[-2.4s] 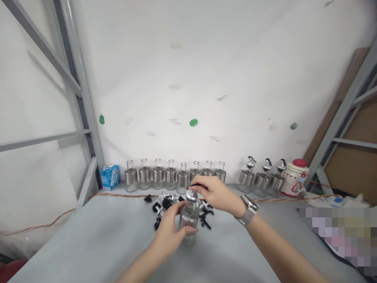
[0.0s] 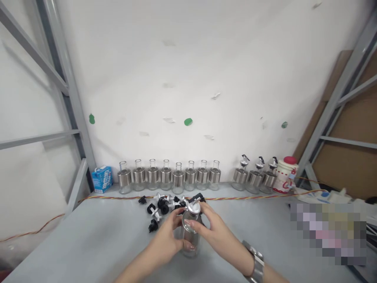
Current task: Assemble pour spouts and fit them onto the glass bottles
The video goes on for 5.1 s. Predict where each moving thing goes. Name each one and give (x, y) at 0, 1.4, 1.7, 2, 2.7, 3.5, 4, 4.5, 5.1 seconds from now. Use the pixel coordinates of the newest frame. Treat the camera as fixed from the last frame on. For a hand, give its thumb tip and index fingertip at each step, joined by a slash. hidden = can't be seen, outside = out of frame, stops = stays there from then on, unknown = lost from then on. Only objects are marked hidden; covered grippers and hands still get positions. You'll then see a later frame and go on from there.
silver and black pour spout: (194, 207) (183, 201) (182, 201) (183, 201) (181, 200) (182, 200) (182, 201) (183, 202) (186, 204)
glass bottle with steel sleeve: (190, 234) (179, 230) (179, 229) (179, 229) (179, 229) (180, 229) (180, 229) (182, 231) (184, 233)
left hand: (190, 247)/(186, 209) (187, 200)/(192, 194) (186, 203)/(190, 199) (187, 203)/(191, 202) (186, 200)/(189, 198) (186, 200)/(189, 199) (186, 202)/(189, 201) (191, 210)/(189, 199) (190, 218)/(191, 198)
right hand: (191, 221)/(189, 204) (174, 236)/(179, 206) (174, 235)/(180, 206) (175, 233)/(179, 207) (175, 233)/(178, 204) (176, 233)/(180, 207) (176, 233)/(180, 206) (179, 232)/(181, 214) (184, 238)/(182, 217)

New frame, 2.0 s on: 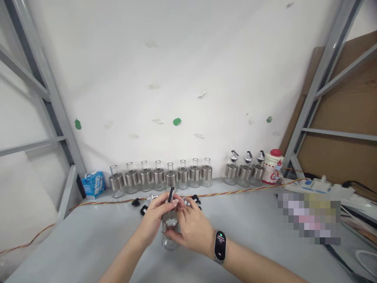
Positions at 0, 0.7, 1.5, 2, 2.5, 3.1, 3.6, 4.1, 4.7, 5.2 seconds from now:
silver and black pour spout: (171, 200) (170, 200) (171, 200) (171, 200) (172, 202) (174, 203) (174, 201) (174, 201) (200, 179) (225, 158)
glass bottle with steel sleeve: (171, 228) (170, 228) (171, 228) (171, 228) (172, 229) (174, 231) (173, 231) (174, 230) (194, 201) (223, 174)
left hand: (176, 202)/(180, 201) (175, 199)/(179, 197) (176, 199)/(179, 198) (176, 201)/(179, 199) (181, 208)/(179, 198) (179, 216)/(181, 197) (180, 201)/(185, 201) (179, 203)/(181, 202) (169, 200)/(171, 189) (169, 199)/(171, 201)
right hand: (167, 232)/(171, 206) (167, 232)/(170, 204) (167, 232)/(172, 206) (168, 232)/(172, 205) (171, 231)/(172, 213) (176, 236)/(174, 216) (174, 237)/(172, 209) (174, 236)/(175, 216) (192, 206)/(197, 187) (219, 173)/(226, 165)

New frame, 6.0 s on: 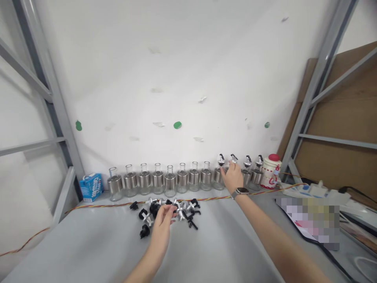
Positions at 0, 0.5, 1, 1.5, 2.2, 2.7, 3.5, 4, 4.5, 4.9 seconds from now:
glass bottle with steel sleeve: (206, 177) (206, 177) (206, 178) (195, 190) (143, 197) (118, 200) (126, 202) stops
left hand: (173, 206)/(174, 208) (174, 207)/(175, 210) (172, 205)/(173, 207) (180, 218)/(175, 199) unknown
right hand: (222, 168)/(229, 163) (216, 167)/(222, 161) (204, 175)/(210, 168) (194, 198)/(200, 181) (199, 201)/(196, 200) (201, 202)/(197, 202) (201, 202)/(193, 196) (199, 206)/(192, 200) (200, 197)/(199, 197) (194, 202)/(193, 205)

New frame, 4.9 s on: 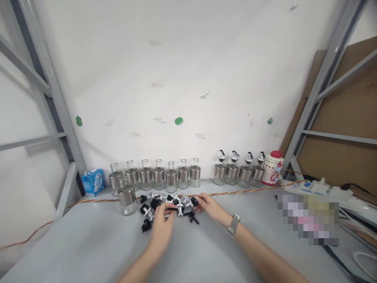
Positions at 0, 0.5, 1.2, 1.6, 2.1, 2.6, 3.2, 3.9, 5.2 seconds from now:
silver and black pour spout: (195, 201) (195, 200) (196, 197) (193, 200) (183, 209) (182, 213) (176, 205) (183, 214) (184, 218)
left hand: (174, 212)/(175, 207) (175, 212)/(176, 209) (176, 211)/(175, 206) (179, 205)/(180, 200) (178, 203)/(182, 208) (181, 205)/(185, 210) (180, 208)/(176, 195) (185, 219)/(184, 208) (183, 213)/(187, 217)
right hand: (195, 197)/(194, 200) (197, 195)/(196, 199) (199, 192)/(197, 197) (197, 197)/(192, 199) (191, 204)/(188, 202) (186, 217)/(181, 210) (185, 219)/(184, 204) (186, 221)/(188, 222) (191, 208)/(188, 223)

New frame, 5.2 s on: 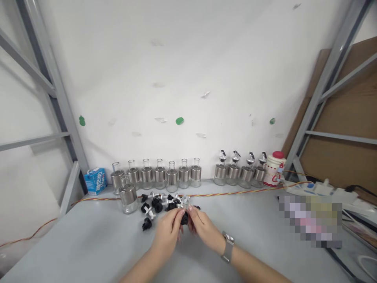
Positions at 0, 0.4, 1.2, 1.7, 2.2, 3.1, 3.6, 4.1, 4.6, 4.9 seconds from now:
silver and black pour spout: (184, 218) (183, 220) (189, 217) (187, 221) (188, 215) (186, 218) (184, 211) (176, 210) (176, 211) (181, 220)
left hand: (183, 212)/(187, 217) (181, 210)/(185, 220) (184, 217)/(185, 227) (185, 218)/(186, 228) (183, 211)/(186, 222) (183, 214)/(185, 225) (187, 212)/(188, 207) (180, 204)/(181, 206) (182, 207)/(181, 210) (187, 213)/(184, 215)
right hand: (191, 207)/(188, 223) (187, 214)/(185, 224) (194, 208)/(190, 222) (188, 215)/(186, 228) (193, 203)/(188, 227) (185, 217)/(179, 218) (186, 221)/(185, 208) (194, 209)/(195, 206) (194, 203)/(196, 205) (193, 201)/(193, 202)

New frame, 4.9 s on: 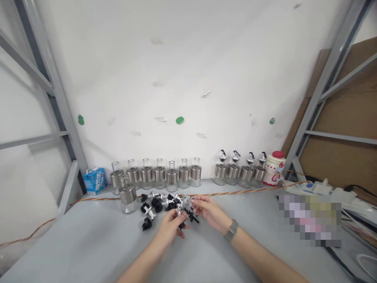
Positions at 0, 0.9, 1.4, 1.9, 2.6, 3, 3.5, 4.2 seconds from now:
left hand: (187, 213)/(185, 214) (189, 215)/(185, 217) (189, 215)/(186, 216) (193, 220)/(193, 221) (192, 217)/(192, 219) (193, 218)/(193, 220) (188, 222)/(192, 217) (184, 216)/(183, 216)
right hand: (194, 200)/(193, 202) (195, 201)/(194, 200) (196, 198)/(194, 201) (193, 202)/(193, 205) (189, 208)/(191, 210) (188, 209)/(191, 211) (196, 208)/(184, 208) (187, 220)/(177, 211)

